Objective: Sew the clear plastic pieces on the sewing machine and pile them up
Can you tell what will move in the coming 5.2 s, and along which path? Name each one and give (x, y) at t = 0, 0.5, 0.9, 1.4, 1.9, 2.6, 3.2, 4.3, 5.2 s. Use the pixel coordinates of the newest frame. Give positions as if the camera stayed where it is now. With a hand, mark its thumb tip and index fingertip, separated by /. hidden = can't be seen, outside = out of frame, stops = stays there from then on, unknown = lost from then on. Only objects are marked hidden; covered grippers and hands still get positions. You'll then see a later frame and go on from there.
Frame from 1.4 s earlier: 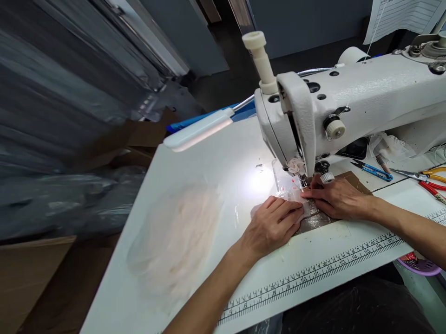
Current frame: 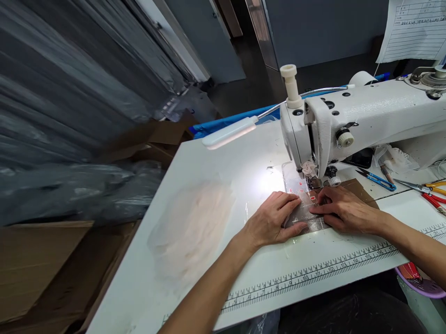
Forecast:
clear plastic piece: (304, 212) (305, 213) (308, 209) (308, 203) (305, 199) (306, 197) stops
left hand: (305, 224)/(304, 203) (303, 214)/(305, 197) (310, 216)/(308, 196) (307, 201)/(308, 188) (307, 199)/(306, 190) (308, 201)/(309, 187) (306, 200)/(308, 188) (309, 202)/(309, 189) (304, 207)/(307, 211)
right hand: (324, 215)/(309, 213) (325, 214)/(309, 215) (324, 214)/(309, 214) (320, 207)/(307, 204) (321, 205)/(306, 203) (320, 203)/(307, 203) (320, 204)/(307, 204) (321, 204)/(308, 204) (321, 199)/(309, 194)

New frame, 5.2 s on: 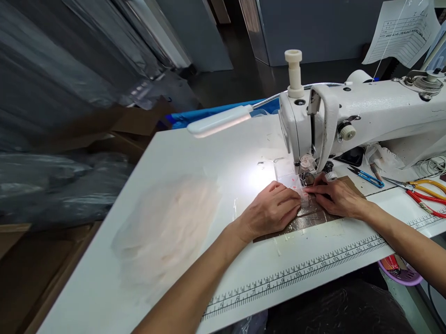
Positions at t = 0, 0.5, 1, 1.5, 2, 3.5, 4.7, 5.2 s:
clear plastic piece: (297, 192) (296, 189) (296, 190) (296, 189) (296, 188) (291, 179) (284, 172) (281, 163)
left hand: (298, 203)/(301, 207) (301, 203)/(304, 206) (299, 206)/(303, 208) (299, 213)/(305, 209) (299, 213)/(302, 206) (304, 209)/(299, 192) (302, 198)/(291, 180) (273, 162)/(282, 157)
right hand: (314, 196)/(302, 190) (315, 195)/(302, 189) (315, 196)/(302, 193) (314, 197)/(302, 193) (315, 197)/(303, 191) (321, 176)/(322, 186) (323, 181)/(321, 186) (321, 182)/(318, 187)

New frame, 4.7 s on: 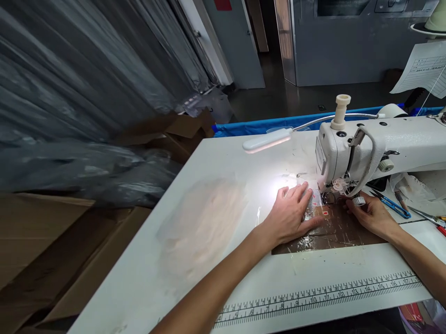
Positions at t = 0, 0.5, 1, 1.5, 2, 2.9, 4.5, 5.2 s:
blue thread snips: (392, 205) (392, 205) (392, 205) (378, 206) (386, 207) hidden hidden hidden
clear plastic piece: (308, 188) (303, 178) (291, 179) (298, 195) (305, 199) (308, 208) (306, 212) (300, 202)
left hand: (324, 217)/(313, 197) (297, 176)/(304, 173) (290, 171)/(294, 168) (296, 197)/(294, 200) (306, 197)/(311, 190) (316, 205)/(314, 193) (316, 208)/(311, 182) (305, 203)/(303, 184)
right hand: (345, 202)/(342, 207) (344, 203)/(339, 207) (345, 208)/(335, 208) (375, 208)/(362, 204) (385, 208)/(381, 201) (343, 207)/(344, 220) unknown

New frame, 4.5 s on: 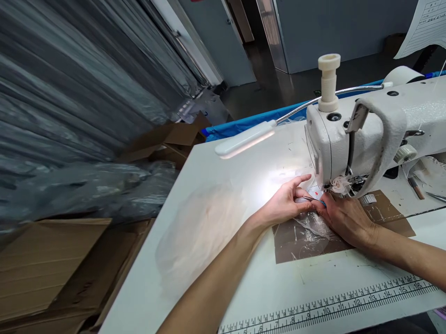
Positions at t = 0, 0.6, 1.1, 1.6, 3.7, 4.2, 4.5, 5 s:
clear plastic piece: (310, 212) (302, 202) (302, 197) (290, 187) hidden hidden hidden hidden
clear plastic piece: hidden hidden hidden hidden (193, 236) (305, 234) (308, 233) (316, 241)
left hand: (320, 207)/(313, 177) (306, 203)/(303, 180) (303, 188)/(301, 176) (295, 184)/(292, 184) (182, 224)/(195, 223) (304, 231)/(313, 224) (301, 223)/(304, 219) (312, 232)/(301, 226)

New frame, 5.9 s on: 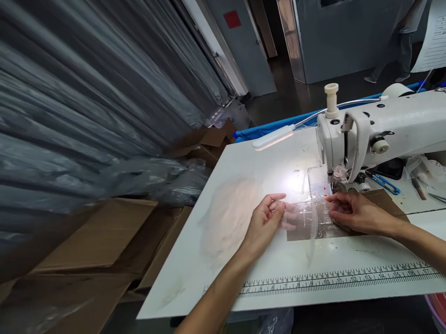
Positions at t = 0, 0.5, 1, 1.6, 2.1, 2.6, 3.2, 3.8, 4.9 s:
clear plastic piece: (309, 219) (289, 230) (296, 220) (280, 220) hidden hidden hidden hidden hidden
clear plastic piece: hidden hidden hidden hidden hidden (249, 191) (329, 226) (328, 218) (330, 223)
stack of pinkish translucent pieces: (230, 218) (230, 218) (236, 202) (248, 193) (248, 186) (249, 184) (246, 192) stops
left hand: (290, 201)/(286, 198) (270, 226)/(269, 206) (229, 225)/(235, 201) (250, 222)/(251, 196) (253, 206)/(255, 192) (247, 196)/(252, 196) (324, 208)/(331, 204) (306, 210)/(297, 214) (331, 219)/(327, 220)
right hand: (331, 211)/(323, 203) (297, 243)/(290, 213) (281, 258)/(273, 246) (258, 245)/(255, 243) (341, 224)/(330, 218) (343, 225)/(332, 220) (356, 197)/(345, 197) (351, 206)/(353, 209) (340, 231)/(328, 215)

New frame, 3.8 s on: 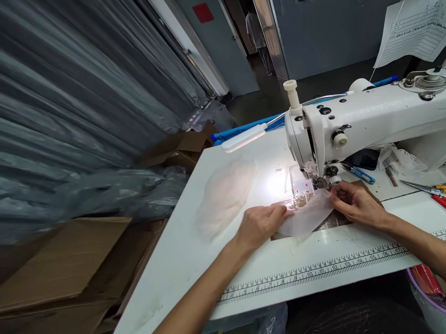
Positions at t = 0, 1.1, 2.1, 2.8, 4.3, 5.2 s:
clear plastic piece: (308, 214) (307, 219) (296, 211) (305, 207) (306, 199) (306, 203)
left hand: (287, 208)/(280, 214) (307, 214)/(304, 216) (296, 173)/(297, 178) (314, 216)/(308, 191) (310, 206)/(313, 210) (310, 207)/(315, 210)
right hand: (328, 199)/(331, 202) (316, 226)/(306, 211) (317, 197)/(319, 196) (319, 202)/(322, 196) (324, 203)/(310, 197) (326, 203)/(312, 200)

